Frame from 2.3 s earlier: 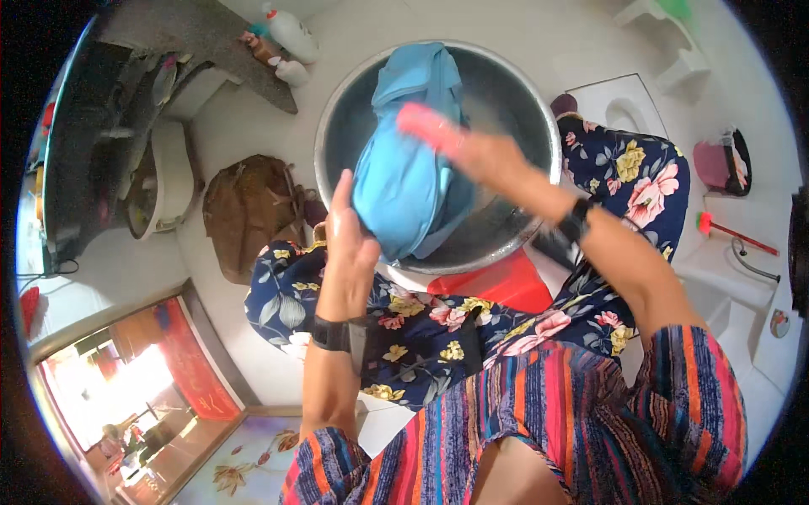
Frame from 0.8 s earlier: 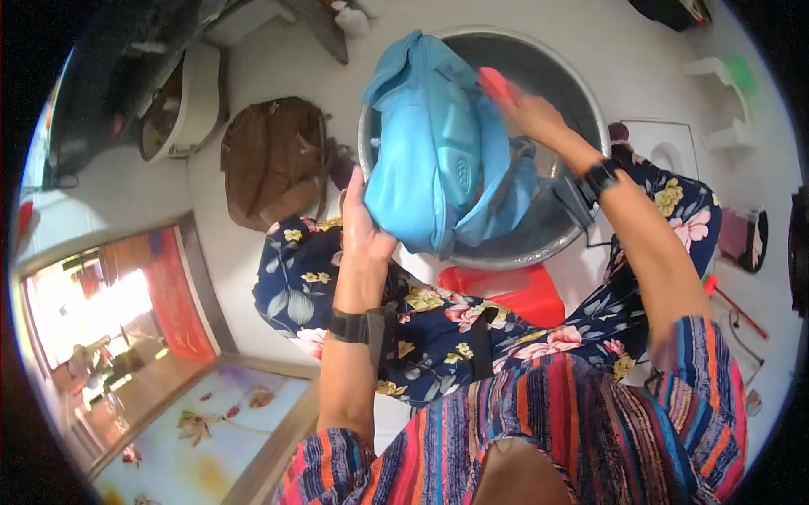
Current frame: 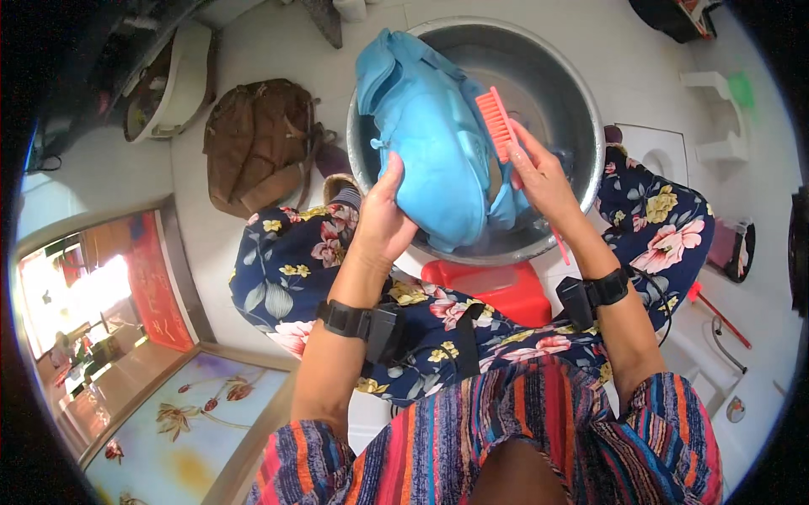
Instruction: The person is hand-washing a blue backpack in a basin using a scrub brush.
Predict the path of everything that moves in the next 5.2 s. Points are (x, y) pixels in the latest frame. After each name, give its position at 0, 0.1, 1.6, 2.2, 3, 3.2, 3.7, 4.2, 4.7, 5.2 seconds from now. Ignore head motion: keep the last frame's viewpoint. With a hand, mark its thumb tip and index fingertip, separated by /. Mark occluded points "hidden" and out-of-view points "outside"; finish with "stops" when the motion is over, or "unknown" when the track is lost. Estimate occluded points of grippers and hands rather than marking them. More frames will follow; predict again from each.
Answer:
light blue backpack: (430, 139) (429, 140) (433, 130) (462, 155) (473, 154) (460, 150) (447, 149) (442, 146) stops
pink scrub brush: (508, 149) (499, 155) (423, 208) (553, 162) (531, 149) (507, 236) (479, 232) (493, 209) (495, 183) (480, 227)
left hand: (392, 152)/(429, 145) (397, 154)/(433, 147) (442, 181)/(458, 168) (493, 183)/(506, 166) (501, 189)/(513, 178) (473, 169)/(487, 158) (449, 158)/(465, 141) (435, 152)/(463, 138) (451, 147)/(480, 142) (448, 155)/(469, 152)
right hand: (508, 148)/(508, 125) (500, 156)/(500, 131) (444, 238)/(436, 176) (546, 175)/(556, 132) (520, 171)/(531, 124) (511, 256)/(507, 212) (481, 255)/(476, 215) (498, 225)/(488, 187) (505, 204)/(500, 165) (489, 244)/(475, 206)

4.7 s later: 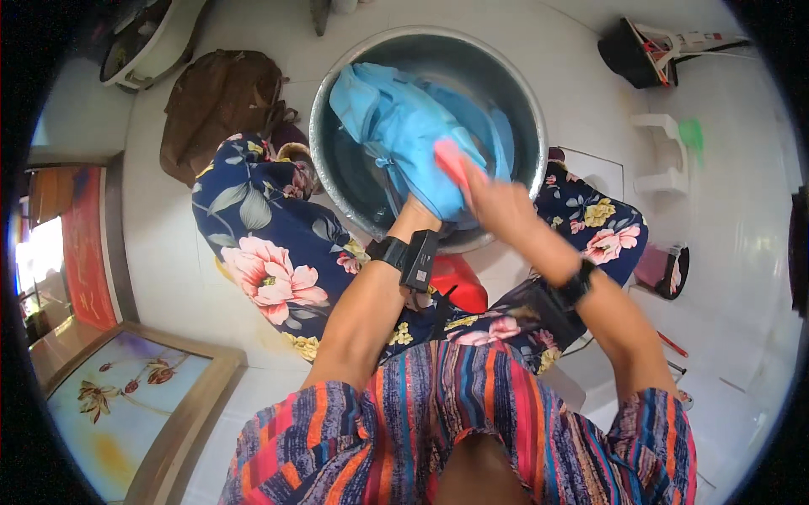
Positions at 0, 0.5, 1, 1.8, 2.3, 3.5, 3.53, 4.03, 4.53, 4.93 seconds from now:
light blue backpack: (415, 135) (414, 136) (423, 128) (436, 109) (421, 91) (449, 90) (451, 88) (447, 94) (446, 79) (411, 77)
pink scrub brush: (460, 172) (444, 204) (458, 159) (496, 182) (505, 114) (533, 173) (539, 167) (535, 174) (552, 140) (498, 97)
left hand: (426, 133)/(454, 132) (419, 142)/(441, 142) (435, 146)/(457, 138) (404, 97)/(422, 87) (465, 109)/(454, 94) (390, 55)/(415, 46) (386, 55)/(412, 45) (414, 63)/(439, 55) (366, 56)/(406, 33) (408, 75)/(396, 64)
right hand: (465, 192)/(467, 156) (449, 222)/(443, 183) (459, 171)/(455, 134) (493, 207)/(506, 165) (493, 126)/(526, 94) (525, 185)/(536, 146) (525, 176)/(540, 137) (527, 176)/(544, 154) (533, 140)/(573, 115) (480, 105)/(521, 72)

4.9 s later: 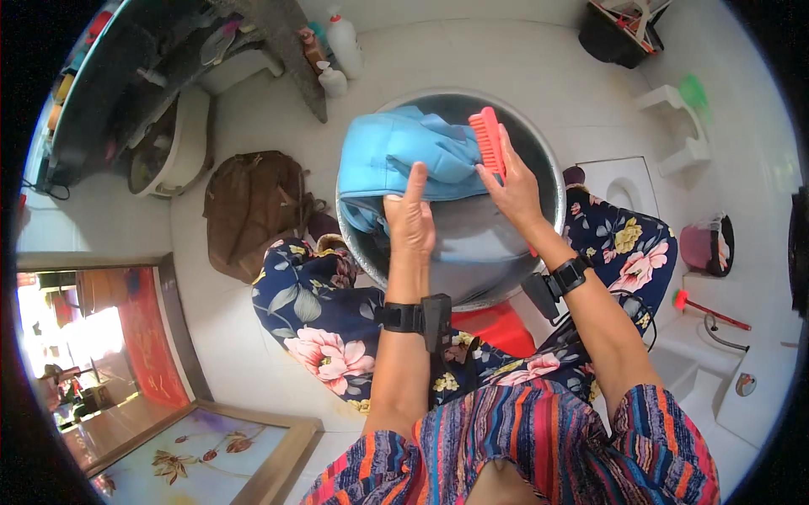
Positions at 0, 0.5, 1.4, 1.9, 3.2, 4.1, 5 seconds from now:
light blue backpack: (411, 164) (403, 174) (424, 174) (427, 183) (432, 206) (434, 193) (440, 204)
pink scrub brush: (494, 155) (402, 152) (499, 160) (527, 179) (518, 205) (523, 230) (465, 193)
left hand: (406, 166)/(396, 154) (382, 171)/(404, 154) (381, 170)/(410, 146) (385, 180)/(405, 158) (371, 244)/(376, 234) (396, 191)/(400, 182) (398, 230)/(409, 227)
right hand: (481, 168)/(507, 124) (420, 171)/(425, 119) (489, 185)/(502, 145) (526, 196)/(526, 156) (514, 206)/(519, 191) (520, 245)/(516, 210) (455, 201)/(460, 189)

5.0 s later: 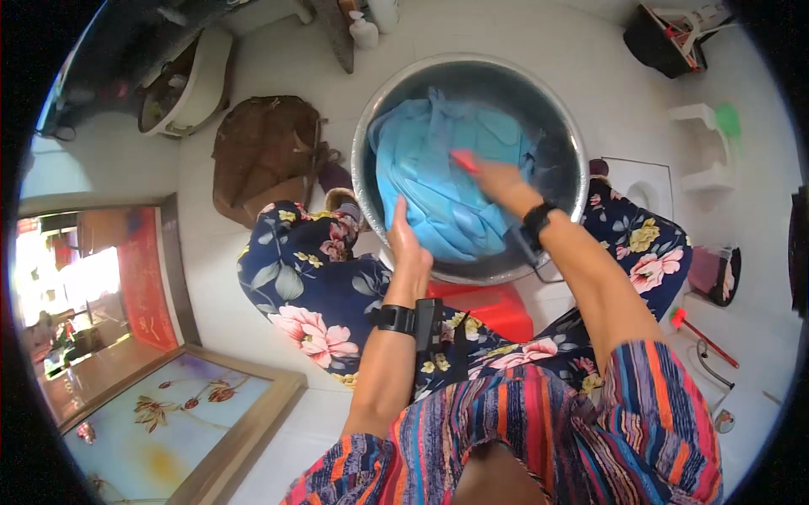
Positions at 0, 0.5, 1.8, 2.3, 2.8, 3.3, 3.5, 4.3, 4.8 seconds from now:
light blue backpack: (445, 174) (459, 180) (449, 177) (449, 176) (464, 178) (469, 179) (466, 182) (460, 162) (464, 138)
pink scrub brush: (473, 165) (476, 176) (499, 196) (505, 193) (504, 208) (506, 224) (510, 210) (508, 219) (523, 226)
left hand: (397, 198)/(410, 194) (413, 204)/(425, 199) (421, 199)/(431, 192) (426, 199)/(432, 189) (448, 218)/(445, 194) (463, 223)/(461, 209) (450, 213)/(451, 203) (255, 295)/(254, 289) (314, 300)/(304, 307)
right hand: (461, 173)/(468, 160) (473, 176)/(474, 165) (485, 167)/(494, 171) (488, 175)/(498, 173) (485, 210)/(491, 201) (490, 205)/(487, 200) (494, 189)/(495, 188) (493, 200)/(496, 198) (504, 201)/(505, 201)

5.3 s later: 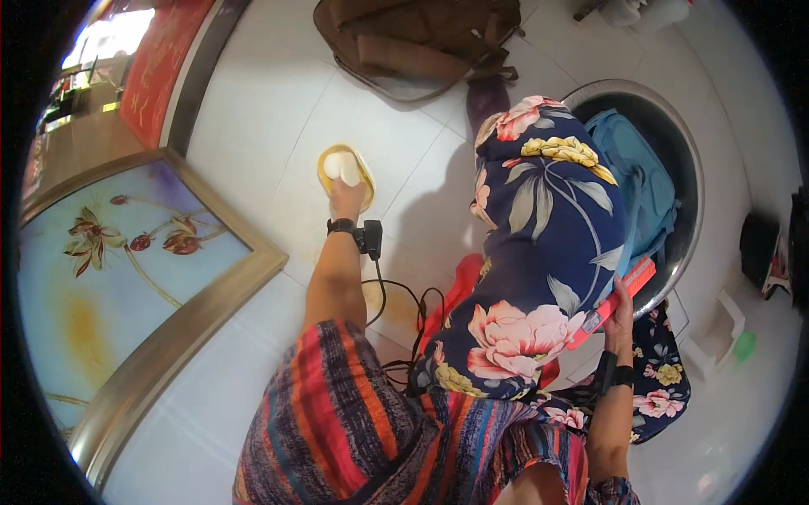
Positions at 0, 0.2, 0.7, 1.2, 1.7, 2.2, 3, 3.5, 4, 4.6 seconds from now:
light blue backpack: (638, 183) (639, 185) (637, 194) (607, 212) (621, 218) (617, 218) (615, 226) (610, 210) (602, 203) (621, 224)
pink scrub brush: (614, 302) (611, 301) (609, 301) (600, 297) (595, 295) (593, 290) (600, 291) (601, 296) (597, 289) (603, 296)
long cream soap bar: (349, 172) (349, 171) (355, 170) (278, 158) (641, 297) (596, 282) (677, 274) (321, 174) hidden hidden
left hand: (359, 183)/(343, 181) (355, 184)/(348, 182) (359, 182)/(355, 182) (268, 180)/(288, 141) (630, 288)/(623, 267) (572, 279)/(572, 263) (643, 266)/(650, 249) (331, 164)/(335, 158) (257, 181)/(253, 174) (622, 273)/(607, 260)
right hand: (616, 280)/(611, 275) (613, 279)/(611, 275) (611, 278)/(609, 274) (595, 292)/(606, 272) (613, 271)/(606, 261) (611, 265)/(606, 258) (615, 267)/(610, 259) (602, 281)/(612, 264) (599, 271)/(603, 259) (620, 274)/(616, 266)

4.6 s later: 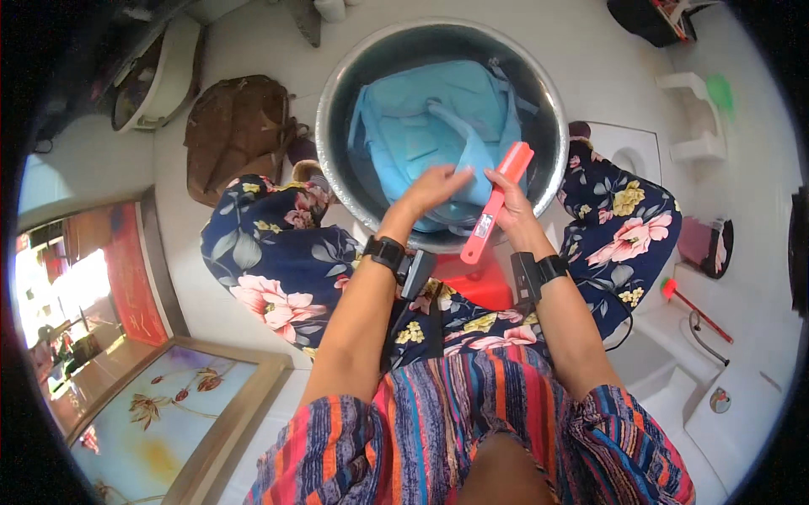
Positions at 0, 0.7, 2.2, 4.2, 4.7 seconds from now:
light blue backpack: (439, 139) (435, 139) (434, 137) (425, 133) (418, 122)
pink scrub brush: (497, 201) (471, 148) (505, 209) (456, 166) (478, 141)
left hand: (470, 171)/(462, 174) (450, 153)/(462, 151) (459, 241)/(440, 228) (400, 158)/(415, 168) (424, 145)/(436, 155)
right hand: (487, 171)/(485, 168) (466, 154)/(478, 123) (491, 187)/(493, 191) (454, 181)/(456, 144) (465, 150)/(474, 113)

